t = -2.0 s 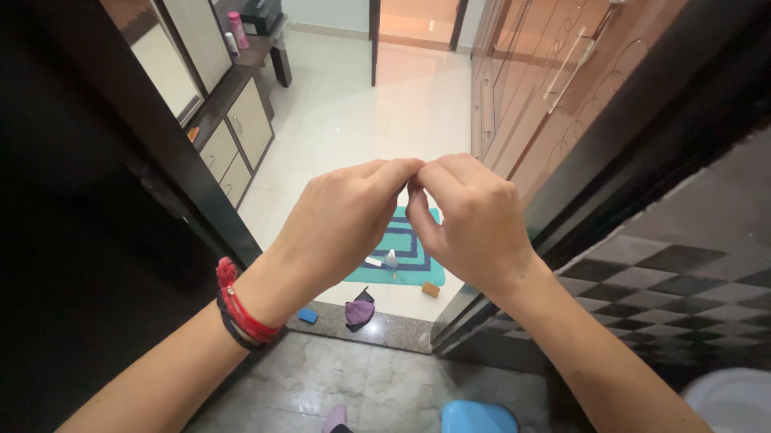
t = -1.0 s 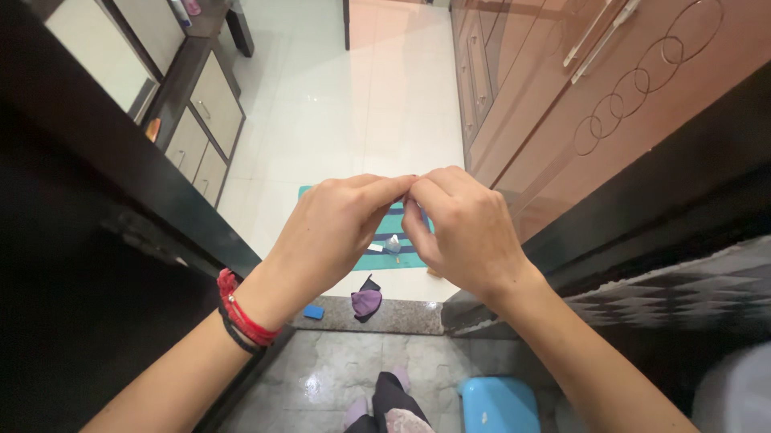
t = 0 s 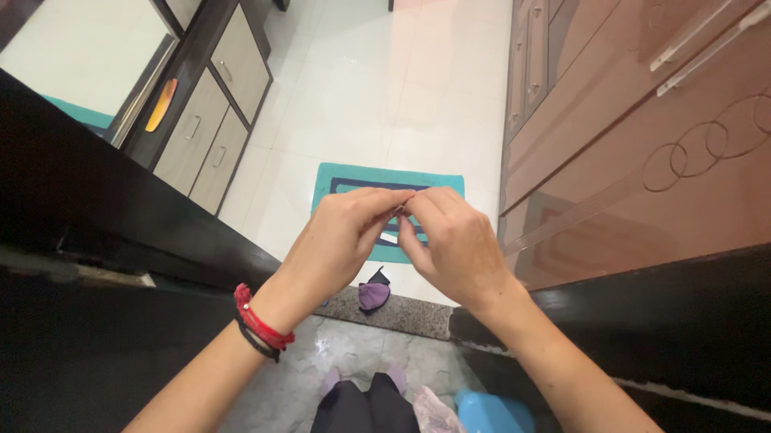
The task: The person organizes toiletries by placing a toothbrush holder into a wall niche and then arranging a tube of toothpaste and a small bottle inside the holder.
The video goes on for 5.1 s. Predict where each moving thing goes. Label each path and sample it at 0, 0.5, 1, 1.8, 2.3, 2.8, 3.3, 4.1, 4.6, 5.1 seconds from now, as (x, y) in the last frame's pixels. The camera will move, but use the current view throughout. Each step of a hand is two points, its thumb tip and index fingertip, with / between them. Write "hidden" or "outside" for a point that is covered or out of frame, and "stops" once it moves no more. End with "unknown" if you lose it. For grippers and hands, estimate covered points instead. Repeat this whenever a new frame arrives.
left hand: (389, 213)/(409, 190) (355, 184)/(365, 168) (342, 185)/(351, 172) (338, 215)/(344, 204) (339, 241)/(344, 230) (336, 262)/(341, 244) (334, 275)/(338, 258) (322, 300)/(327, 283) (322, 300)/(326, 290) (322, 300)/(326, 291)
right hand: (403, 222)/(409, 210) (356, 218)/(362, 180) (347, 211)/(349, 184) (344, 227)/(344, 209) (346, 252)/(342, 236) (343, 265)/(341, 250) (340, 278)/(339, 264) (336, 302)/(331, 282) (333, 307)/(331, 289) (332, 306)/(331, 289)

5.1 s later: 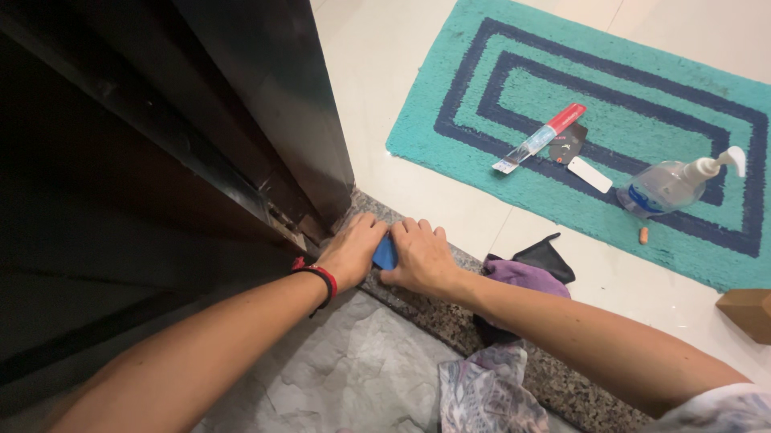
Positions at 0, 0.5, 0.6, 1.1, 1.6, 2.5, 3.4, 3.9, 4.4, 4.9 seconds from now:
blue rectangular soap bar: (384, 253) (384, 251) (384, 251) (386, 241) (415, 214) (477, 150) (518, 123) (523, 103) (578, 62) outside
left hand: (367, 251)/(382, 237) (371, 268)/(373, 238) (371, 265)/(373, 239) (383, 255)/(376, 227) (392, 233)/(412, 204) (434, 159)/(461, 144) (474, 138)/(493, 111) (494, 105)/(530, 113) (541, 75)/(579, 70) outside
right hand: (385, 276)/(395, 236) (392, 273)/(393, 236) (392, 272)/(391, 236) (393, 261)/(391, 226) (425, 235)/(415, 197) (482, 167)/(477, 148) (514, 146)/(509, 117) (520, 126)/(514, 109) (565, 90)/(567, 69) outside

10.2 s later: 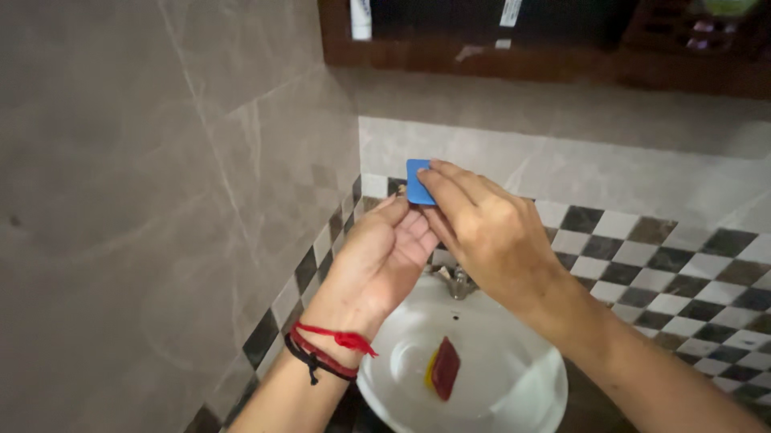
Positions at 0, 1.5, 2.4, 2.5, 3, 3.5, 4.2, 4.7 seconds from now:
blue rectangular soap bar: (419, 183) (458, 47) (451, 52) (451, 52) (454, 50) (453, 47) (462, 48) (464, 50)
left hand: (401, 192)/(423, 184) (425, 87)/(436, 53) (409, 84)/(431, 61) (407, 86)/(430, 66) (409, 79)/(431, 63) (416, 81)/(436, 66) (434, 85)/(454, 71) (446, 88)/(467, 75)
right hand: (428, 208)/(424, 170) (464, 70)/(474, 61) (445, 67)/(456, 55) (441, 69)/(457, 59) (461, 60)/(471, 49) (458, 58)/(470, 48) (468, 55)/(476, 50) (468, 58)/(477, 54)

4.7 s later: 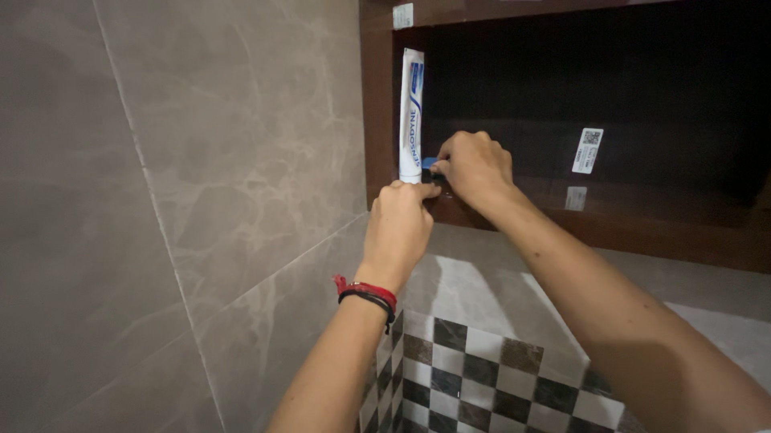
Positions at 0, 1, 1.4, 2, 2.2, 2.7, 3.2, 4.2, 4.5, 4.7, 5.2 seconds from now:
blue rectangular soap bar: (429, 162) (450, 159) (436, 155) (441, 154) (441, 154) (441, 154) (441, 154) (441, 154) (441, 154) (441, 154) hidden
left hand: (416, 198)/(435, 185) (435, 194)/(452, 182) (420, 192)/(438, 178) (417, 194)/(438, 176) (421, 209)/(433, 176) (321, 222)/(333, 188) (227, 314)/(244, 262) outside/(192, 356) outside/(195, 417) outside unknown
right hand: (433, 168)/(441, 164) (461, 160)/(463, 157) (444, 159)/(447, 154) (470, 155)/(474, 154) (464, 185)/(460, 179) (331, 226)/(329, 216) (256, 297)/(259, 289) (237, 405)/(226, 394) outside outside outside

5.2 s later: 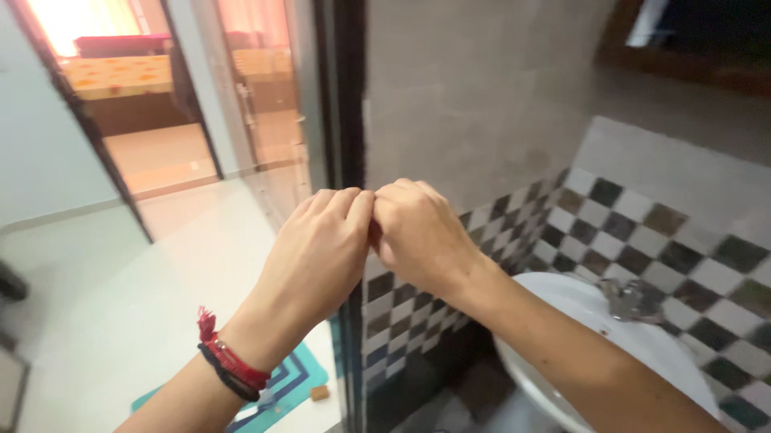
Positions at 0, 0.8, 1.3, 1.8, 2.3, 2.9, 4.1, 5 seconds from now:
left hand: (360, 235)/(368, 217) (127, 226)/(131, 208) (79, 239)/(80, 224) (96, 241)/(93, 219) (108, 273)/(104, 235) (68, 303)/(70, 262) (87, 316)/(100, 290) (141, 345)/(154, 325)
right hand: (377, 226)/(381, 226) (150, 215)/(169, 217) (96, 231)/(107, 224) (117, 224)/(122, 227) (123, 255)/(126, 252) (87, 282)/(88, 282) (107, 310)/(107, 306) (154, 345)/(155, 341)

